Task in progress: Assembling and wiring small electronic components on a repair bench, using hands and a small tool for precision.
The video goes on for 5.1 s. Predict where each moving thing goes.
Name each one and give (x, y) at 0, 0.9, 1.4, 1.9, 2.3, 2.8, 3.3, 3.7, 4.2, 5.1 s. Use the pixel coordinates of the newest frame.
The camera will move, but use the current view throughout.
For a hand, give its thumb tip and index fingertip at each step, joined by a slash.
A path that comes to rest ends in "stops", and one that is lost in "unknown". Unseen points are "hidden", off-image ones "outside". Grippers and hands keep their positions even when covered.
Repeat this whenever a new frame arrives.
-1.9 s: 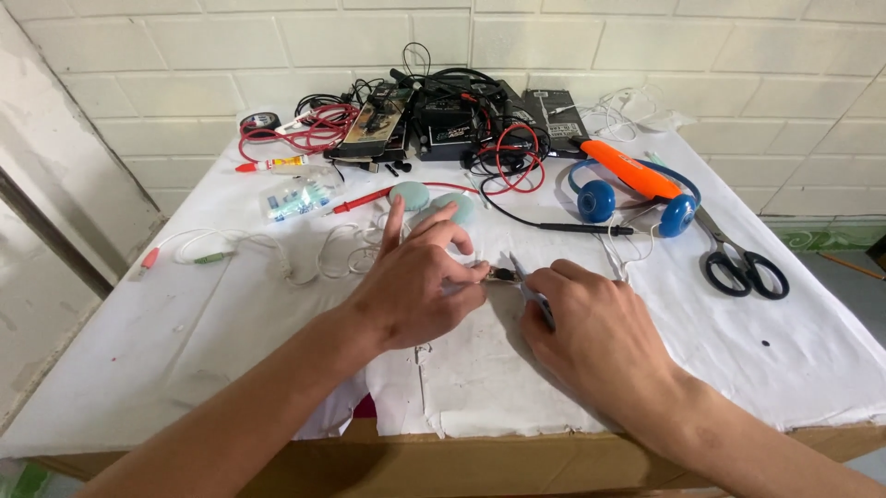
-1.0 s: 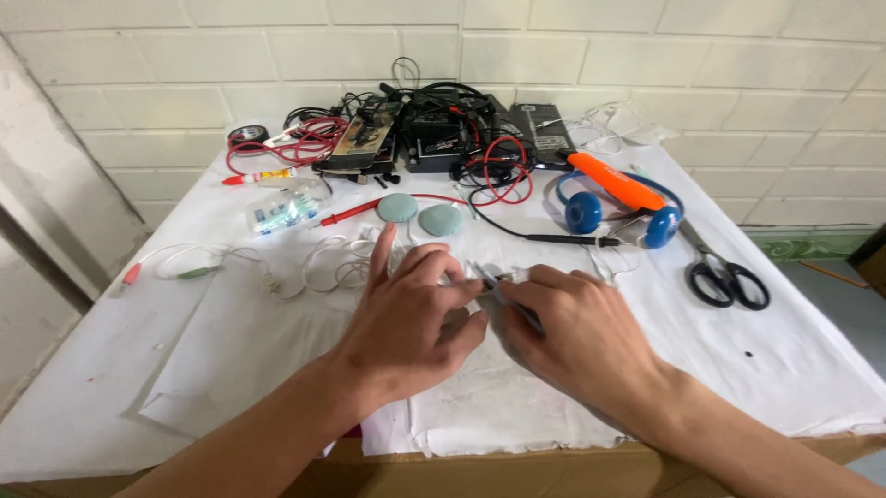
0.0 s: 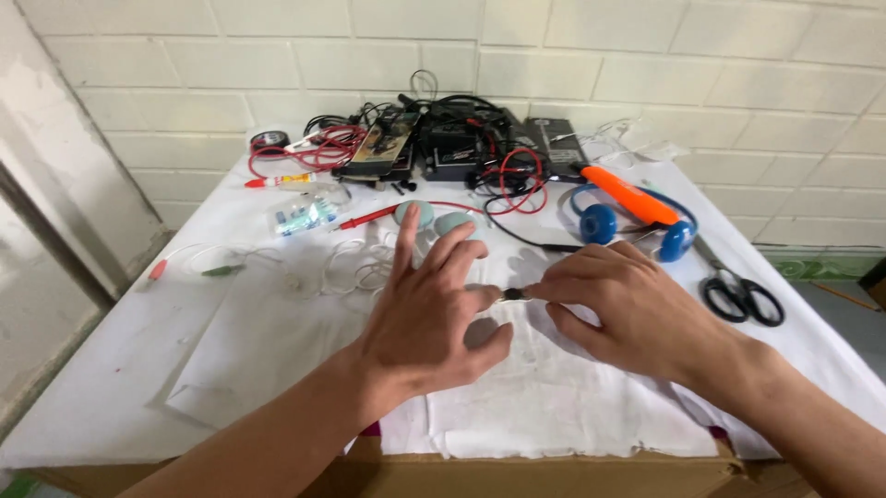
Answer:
white headset cable with inline control: (512, 293) (518, 290) (518, 290) (518, 290) (518, 290) (497, 283) (502, 284) (509, 284) (507, 288) (522, 275)
small white plastic casing cover: hidden (455, 324) (484, 324) (516, 324) (537, 245) (506, 282) (503, 283) (510, 283) (506, 287) (521, 275)
left hand: (504, 333)/(489, 302) (437, 324)/(444, 308) (464, 300)/(473, 297) (523, 343)/(522, 259) (526, 262)/(526, 244) (507, 248)/(494, 266) (501, 279)/(499, 275) (495, 284)/(490, 278) (496, 288)/(488, 287) (510, 278)/(494, 278)
right hand: (561, 314)/(535, 297) (577, 259)/(539, 273) (540, 317)/(511, 257) (531, 345)/(516, 318) (545, 261)/(540, 246) (521, 297)/(519, 284) (518, 298)/(507, 289) (529, 284)/(507, 275) (542, 304)/(522, 296) (537, 282)/(539, 277)

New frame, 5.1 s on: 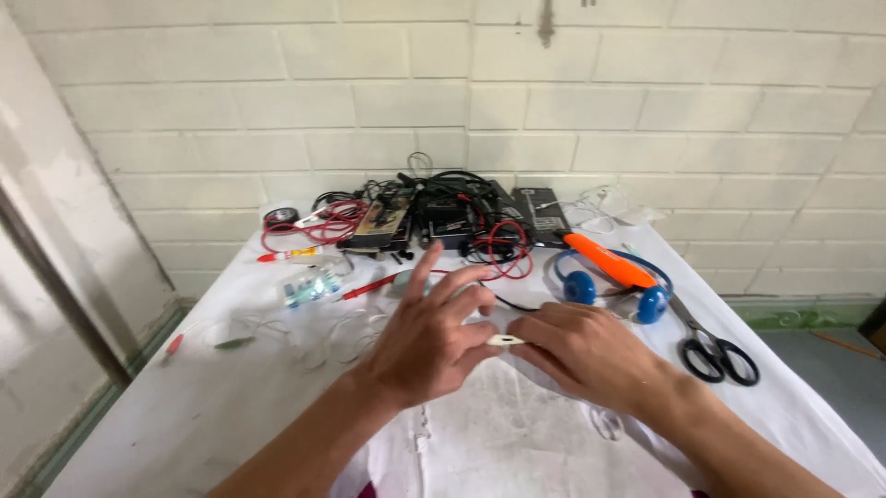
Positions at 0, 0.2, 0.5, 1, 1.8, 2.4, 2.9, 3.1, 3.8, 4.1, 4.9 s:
white headset cable with inline control: (505, 340) (508, 339) (519, 330) (531, 366) (521, 358) (510, 330) (526, 316) (521, 323) (511, 319) (511, 323) (547, 326)
small white plastic casing cover: (505, 339) (510, 337) (522, 328) (532, 364) (522, 356) (510, 330) (525, 314) (521, 322) (511, 318) (512, 320) (547, 325)
left hand: (494, 343)/(480, 344) (506, 357)/(502, 318) (501, 332)/(515, 311) (522, 365)/(514, 355) (514, 367)/(516, 344) (496, 331)/(482, 359) (510, 322)/(503, 357) (516, 318)/(505, 355) (498, 319)/(504, 321) (503, 330)/(513, 301) (503, 395)/(484, 378)
right hand: (518, 347)/(520, 341) (527, 347)/(524, 334) (524, 338)/(523, 333) (528, 369)/(535, 353) (525, 364)/(530, 352) (519, 341)/(512, 355) (547, 302)/(541, 337) (539, 316)/(537, 351) (533, 333)/(520, 317) (529, 336)/(517, 331) (569, 312)/(572, 347)

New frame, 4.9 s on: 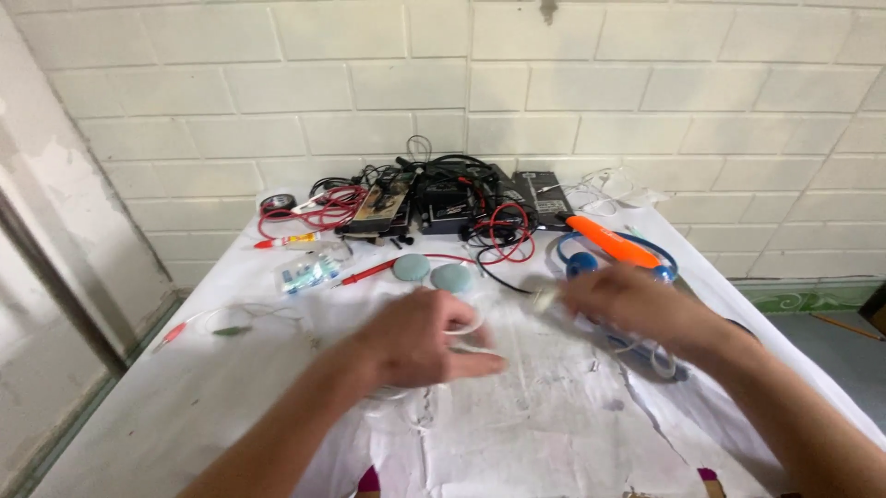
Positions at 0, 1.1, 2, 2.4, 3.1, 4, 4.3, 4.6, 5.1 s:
white headset cable with inline control: (547, 299) (513, 321) (504, 324) (516, 323) (532, 333) stops
small white plastic casing cover: (547, 299) (522, 331) stops
left hand: (501, 371)/(482, 355) (429, 324)/(448, 322) (435, 360)/(447, 343) (426, 338)/(430, 339) (436, 346)/(434, 349) (461, 362)/(454, 343) (465, 367)/(456, 350) (465, 364)/(454, 353) (444, 329)/(452, 265)
right hand: (570, 284)/(574, 321) (500, 353)/(511, 347) (485, 358)/(498, 362) (493, 350)/(502, 344) (509, 353)/(516, 341) (513, 356)/(517, 348) (498, 356)/(508, 356) (496, 361)/(497, 361) (497, 359)/(506, 366)

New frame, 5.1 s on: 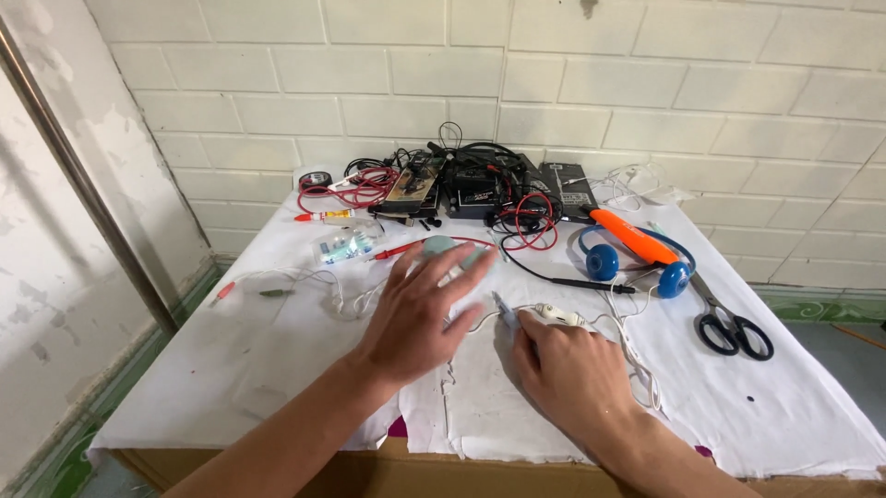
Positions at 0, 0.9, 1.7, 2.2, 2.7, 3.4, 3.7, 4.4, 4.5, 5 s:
white headset cable with inline control: (558, 314) (564, 316) (544, 316) (544, 314) (546, 318) (542, 314) (545, 315) (552, 314) (550, 311) (538, 305)
left hand: (478, 306)/(491, 248) (473, 324)/(482, 324) (460, 319)/(474, 314) (462, 328)/(484, 318) (459, 333)/(482, 324) (463, 325)/(473, 323) (461, 324)/(473, 319) (468, 324)/(486, 315) (466, 323)/(481, 310) (474, 312)/(468, 313)
right hand: (524, 337)/(532, 345) (526, 339)/(534, 334) (522, 340)/(524, 320) (522, 338)/(529, 337) (528, 344)/(529, 346) (521, 344)/(518, 333) (522, 346)/(521, 327) (529, 345)/(531, 322) (525, 339)/(528, 322) (511, 324)/(526, 341)

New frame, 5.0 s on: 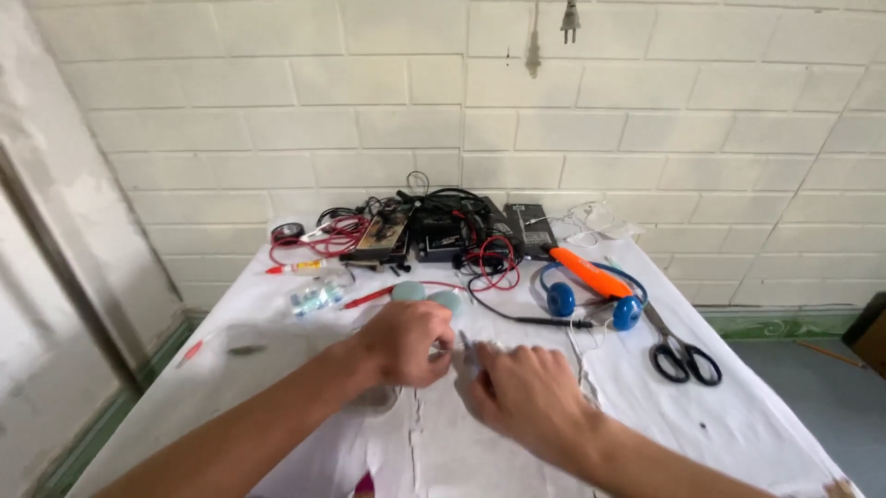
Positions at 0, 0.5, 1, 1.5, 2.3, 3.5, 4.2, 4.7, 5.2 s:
light blue craft knife: (473, 360) (477, 356) (493, 361) (479, 358) (481, 363) (462, 361) (462, 360) (463, 365) (467, 374)
white headset cable with inline control: (498, 346) (500, 344) (516, 347) (504, 349) (516, 349) (517, 336) (524, 333) (515, 337) (536, 350)
small white plastic casing cover: hidden hidden hidden hidden hidden hidden (525, 333) (516, 337) (537, 350)
left hand: (439, 356)/(434, 357) (456, 337)/(441, 335) (450, 353)/(448, 353) (438, 368)/(452, 358) (508, 357)/(513, 348) (520, 336)/(510, 332) (524, 333)/(513, 325) (478, 346)/(480, 340) (501, 359)/(505, 348)
right hand: (471, 367)/(488, 382) (484, 368)/(493, 361) (499, 381)/(495, 355) (493, 383)/(490, 360) (487, 384)/(496, 395) (468, 383)/(482, 387) (471, 385)/(484, 389) (466, 386)/(477, 373) (476, 390)/(489, 390)

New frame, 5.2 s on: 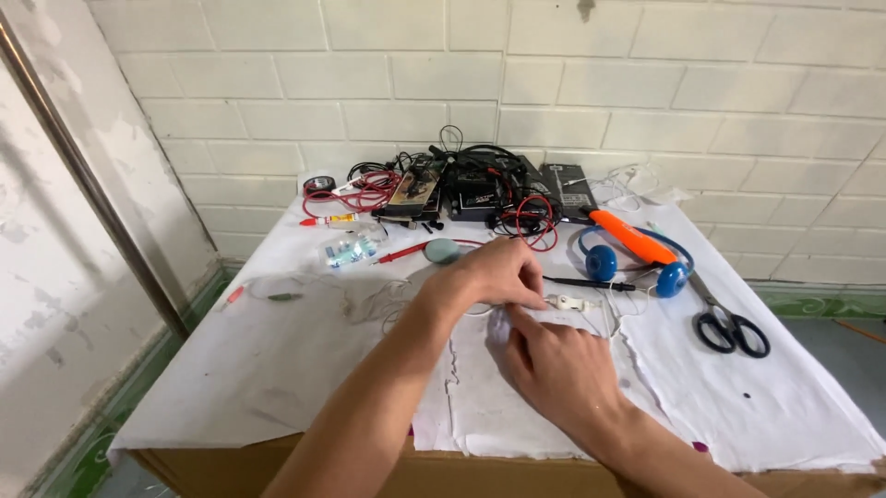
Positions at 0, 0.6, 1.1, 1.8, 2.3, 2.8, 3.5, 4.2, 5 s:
white headset cable with inline control: (569, 303) (573, 294) (576, 295) (566, 282) (564, 284) (560, 281) (561, 278) (573, 284) (579, 293)
small white plastic casing cover: (569, 303) (573, 294) (576, 295) (566, 282) (564, 284) (560, 281) (561, 278) (573, 284) (579, 293)
left hand: (533, 310)/(536, 300) (546, 297)/(548, 288) (558, 295)/(552, 288) (546, 289)/(540, 286) (540, 290)/(538, 287) (539, 290)/(536, 287) (539, 287)/(535, 284) (541, 295)/(537, 267) (534, 288)/(525, 292)
right hand: (510, 336)/(521, 337) (518, 335)/(523, 324) (520, 339)/(524, 323) (515, 345)/(514, 322) (517, 346)/(515, 324) (521, 346)/(515, 321) (524, 337)/(518, 316) (521, 351)/(513, 327) (520, 343)/(507, 318)

